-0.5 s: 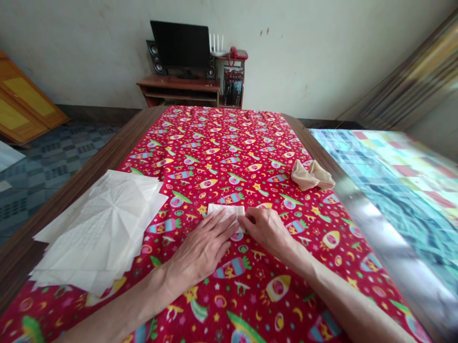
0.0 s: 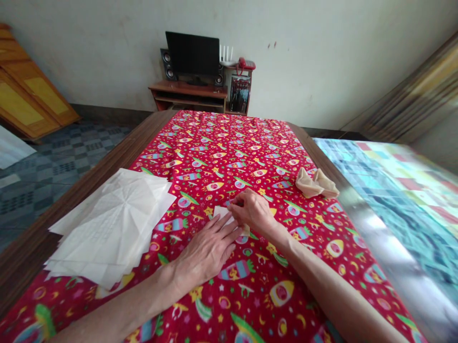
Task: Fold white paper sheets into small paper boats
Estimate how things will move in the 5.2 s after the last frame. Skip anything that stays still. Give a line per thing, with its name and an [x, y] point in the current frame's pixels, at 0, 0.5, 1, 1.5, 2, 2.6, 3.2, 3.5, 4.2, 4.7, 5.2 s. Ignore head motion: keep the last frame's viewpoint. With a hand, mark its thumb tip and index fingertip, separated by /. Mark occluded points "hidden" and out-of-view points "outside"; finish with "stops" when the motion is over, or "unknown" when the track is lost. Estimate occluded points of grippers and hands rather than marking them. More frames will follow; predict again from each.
small folded white paper: [228, 215] [234, 219] [232, 215] [231, 221] [231, 220] [242, 203] [236, 218] stops
left hand: [234, 244]/[247, 231] [234, 246]/[246, 230] [234, 247]/[246, 228] [210, 253]/[225, 235] [217, 229]/[221, 230] [206, 220]/[219, 199] [226, 243]/[228, 244] [222, 233]/[218, 241] [222, 232]/[215, 241] [224, 239]/[238, 232] [216, 244]/[239, 234]
right hand: [231, 206]/[234, 205] [244, 194]/[243, 195] [241, 250]/[237, 220] [257, 256]/[244, 235] [248, 222]/[252, 228] [265, 219]/[263, 222] [246, 242]/[244, 242] [247, 236]/[245, 238] [246, 234]/[249, 239] [246, 233]/[250, 239] [250, 251]/[241, 241]

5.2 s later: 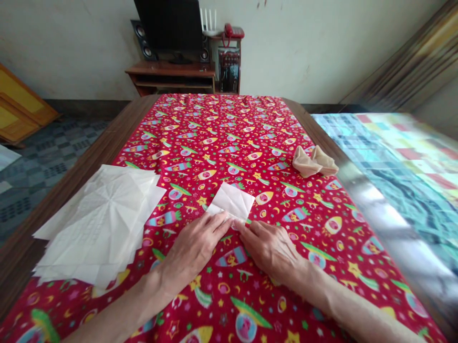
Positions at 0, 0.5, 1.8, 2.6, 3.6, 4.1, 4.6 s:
small folded white paper: [232, 204] [231, 204] [232, 203] [233, 210] [224, 204] stops
left hand: [211, 233]/[235, 221] [202, 241]/[232, 222] [226, 241]/[239, 223] [208, 215]/[223, 208] [204, 238]/[226, 224] [205, 237]/[228, 222] [208, 242]/[226, 228]
right hand: [247, 236]/[238, 228] [251, 236]/[247, 231] [248, 233]/[243, 229] [253, 225]/[242, 221] [234, 211]/[238, 214] stops

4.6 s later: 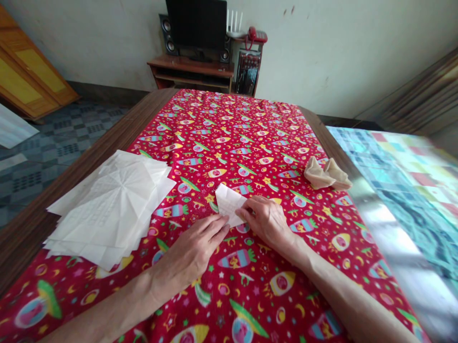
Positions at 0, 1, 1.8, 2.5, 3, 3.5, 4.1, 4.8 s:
small folded white paper: [230, 204] [230, 204] [236, 205] stops
left hand: [212, 240]/[232, 228] [211, 240]/[234, 226] [210, 242]/[234, 227] [202, 240]/[230, 231] [229, 207]/[239, 205] [225, 206]/[236, 188] [226, 205]/[237, 185] [229, 200]/[232, 191]
right hand: [239, 211]/[246, 214] [239, 210]/[247, 214] [252, 251]/[245, 221] [251, 247]/[241, 226] [243, 226]/[243, 226] [251, 215]/[256, 203] [251, 214]/[257, 215] [247, 215]/[251, 214]

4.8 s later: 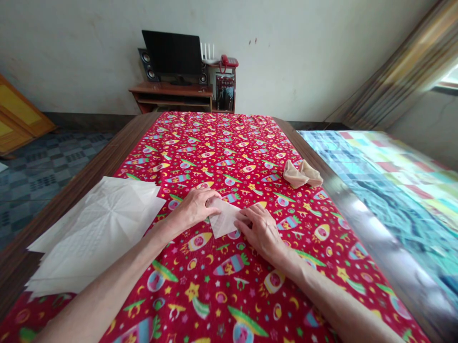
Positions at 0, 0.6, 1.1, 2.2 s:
left hand: [218, 210]/[220, 201] [217, 213]/[220, 215] [210, 232]/[226, 220] [208, 230]/[215, 221]
right hand: [237, 221]/[240, 220] [240, 223]/[238, 227] [236, 241]/[233, 231] [244, 233]/[241, 234]

